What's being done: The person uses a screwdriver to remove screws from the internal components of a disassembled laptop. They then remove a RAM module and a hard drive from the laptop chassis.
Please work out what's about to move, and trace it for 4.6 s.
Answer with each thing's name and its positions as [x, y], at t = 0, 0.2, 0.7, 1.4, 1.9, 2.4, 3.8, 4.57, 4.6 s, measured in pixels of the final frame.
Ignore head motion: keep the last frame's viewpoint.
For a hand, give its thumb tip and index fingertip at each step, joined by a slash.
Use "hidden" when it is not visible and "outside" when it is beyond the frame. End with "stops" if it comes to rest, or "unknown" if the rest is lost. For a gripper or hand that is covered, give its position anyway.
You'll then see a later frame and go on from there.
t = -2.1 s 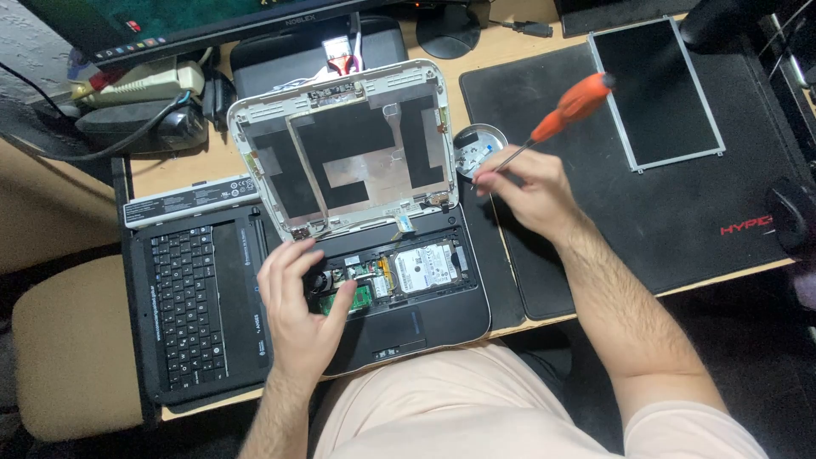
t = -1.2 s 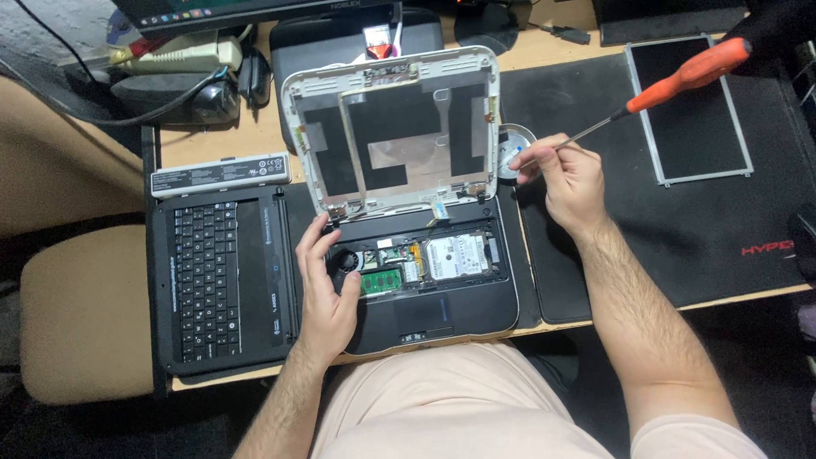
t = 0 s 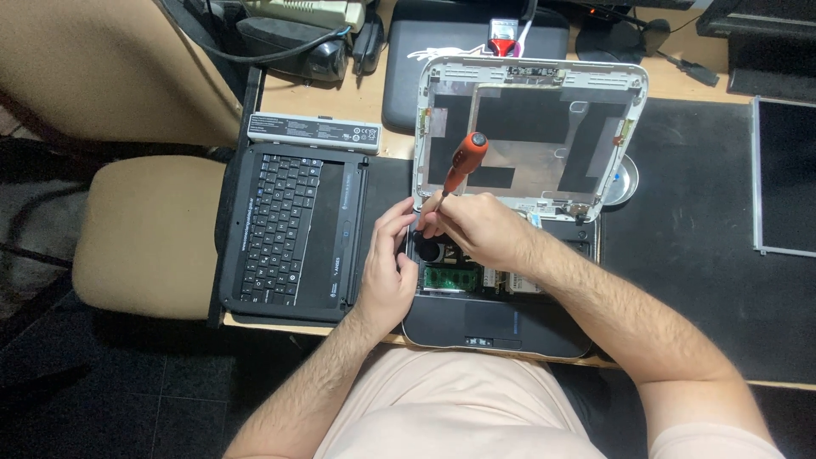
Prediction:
orange-handled screwdriver: [455, 177] [452, 182] [431, 200] [431, 199] [431, 198] [423, 197] [426, 194] [449, 177] [446, 179]
left hand: [399, 253]/[414, 214] [400, 253]/[417, 215] [398, 230]/[412, 199] [435, 212]/[434, 219] [437, 210]/[435, 217] [432, 210]/[432, 211] [424, 209]/[434, 209] [406, 226]/[400, 206] [407, 224]/[404, 205]

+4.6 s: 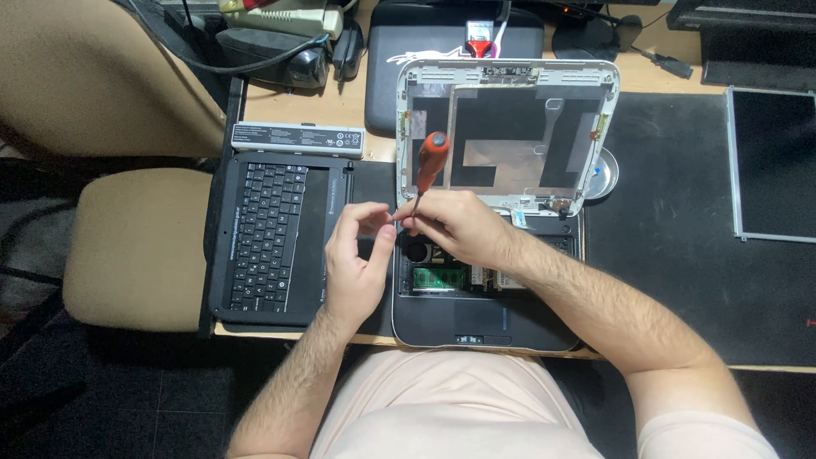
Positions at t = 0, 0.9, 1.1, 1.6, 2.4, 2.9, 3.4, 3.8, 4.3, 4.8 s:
orange-handled screwdriver: [426, 177] [410, 188] [408, 196] [406, 189] [724, 117] [773, 119] [782, 134] [527, 182] [500, 205] [490, 227]
left hand: [388, 224]/[385, 205] [406, 202]/[417, 204] [419, 207]/[402, 216] [415, 202]/[402, 207] [432, 264]/[420, 242] [423, 257]/[417, 246] [419, 252]/[413, 252] [427, 255]/[417, 261] stops
right hand: [407, 217]/[396, 216] [412, 229]/[410, 231] [402, 227]/[407, 230] [405, 224]/[412, 231] [587, 174]/[573, 170] [663, 146]/[641, 152] [658, 160]/[630, 173] [479, 223]/[467, 227] [471, 237]/[463, 238] [469, 243]/[456, 239]

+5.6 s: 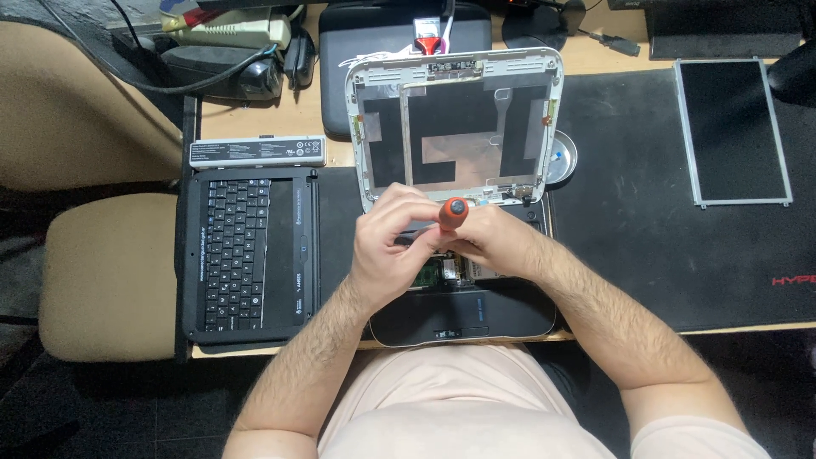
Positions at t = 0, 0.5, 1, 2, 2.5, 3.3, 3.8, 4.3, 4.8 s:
orange-handled screwdriver: [449, 223] [455, 217] [447, 208] [447, 221] [453, 219] [438, 220] [457, 201] [648, 83] [694, 61]
left hand: [452, 228]/[451, 217] [443, 229]/[465, 223] [451, 225]/[456, 216] [454, 228]/[440, 231] [442, 228]/[458, 231] [446, 228]/[430, 236] [398, 231]/[403, 210] [417, 262]/[414, 253] [418, 260]/[414, 257]
right hand: [445, 246]/[436, 246] [442, 239]/[446, 244] [433, 239]/[436, 246] [425, 243]/[438, 248] [434, 241]/[441, 250] [429, 247]/[436, 251] [435, 233]/[421, 231] [549, 162]/[539, 166] [601, 114]/[585, 130]

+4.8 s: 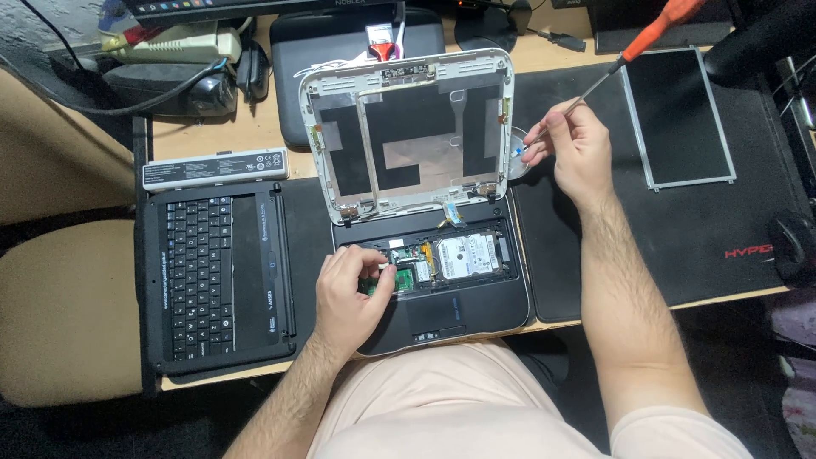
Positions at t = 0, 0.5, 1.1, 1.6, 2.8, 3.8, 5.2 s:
orange-handled screwdriver: [632, 54] [664, 49] [574, 113] [450, 189] [449, 210] [444, 215] [653, 99]
left hand: [389, 265]/[385, 263] [390, 265]/[385, 272] [394, 265]/[375, 296] [397, 264]/[377, 293] [444, 219]/[447, 216] [445, 222]/[434, 221] [415, 234]/[408, 222]
right hand: [553, 109]/[540, 125] [577, 106]/[560, 118] [507, 175]/[487, 203] [423, 228]/[414, 232] [435, 235]/[435, 240] [425, 233]/[430, 240] [543, 147]/[527, 144]

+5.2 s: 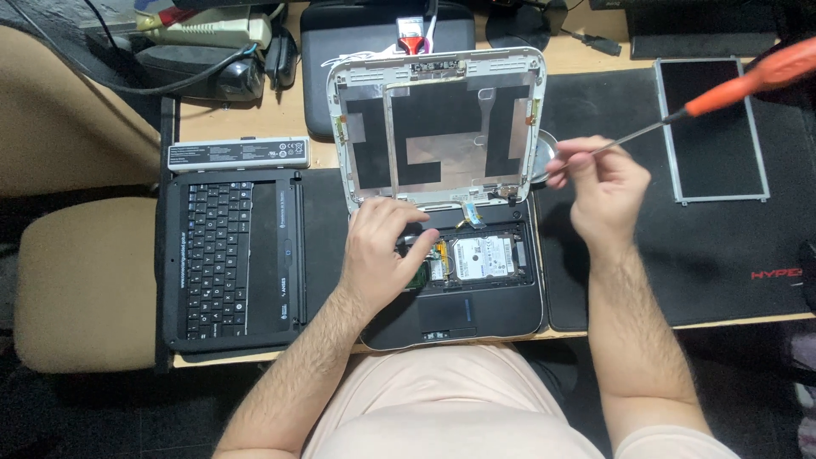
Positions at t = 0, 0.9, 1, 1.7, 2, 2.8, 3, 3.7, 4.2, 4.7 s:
orange-handled screwdriver: [695, 107] [717, 96] [705, 107] [597, 188] [586, 191] [560, 214] [551, 209] [554, 203] [555, 202] [588, 179]
left hand: [433, 231]/[427, 218] [427, 229]/[431, 226] [429, 229]/[433, 226] [432, 232]/[436, 230] [432, 232]/[436, 230] [569, 222]/[572, 208] [572, 226]/[588, 188] [549, 221]/[539, 213] [551, 219]/[538, 212] [527, 259]/[525, 218]
right hand: [572, 150]/[555, 147] [617, 119]/[591, 134] [607, 137]/[579, 153] [530, 210]/[522, 231] [524, 213]/[521, 232] [518, 232]/[519, 235] [515, 234]/[517, 237] [521, 234]/[523, 242] [514, 232]/[521, 241] [527, 219]/[513, 212]

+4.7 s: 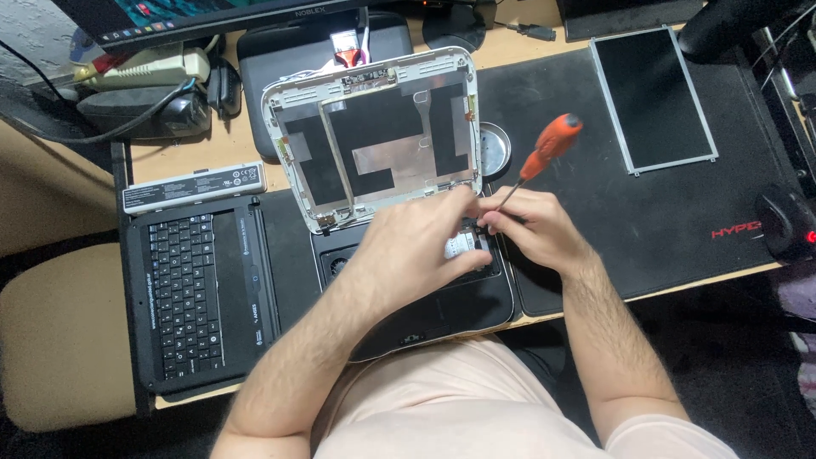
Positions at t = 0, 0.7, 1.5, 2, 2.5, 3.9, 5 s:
orange-handled screwdriver: [532, 167] [607, 82] [629, 108] [570, 221] [542, 237] [538, 234] [546, 214]
left hand: [481, 254]/[473, 214] [430, 223]/[418, 226] [432, 228]/[420, 231] [433, 228]/[421, 231] [466, 231]/[465, 227] [520, 249]/[536, 245] [431, 240]/[433, 233]
right hand: [481, 214]/[466, 208] [515, 123]/[500, 137] [526, 149]/[511, 152] [507, 245]/[505, 253] [489, 253]/[492, 260] [504, 244]/[506, 268] [492, 245]/[484, 252]

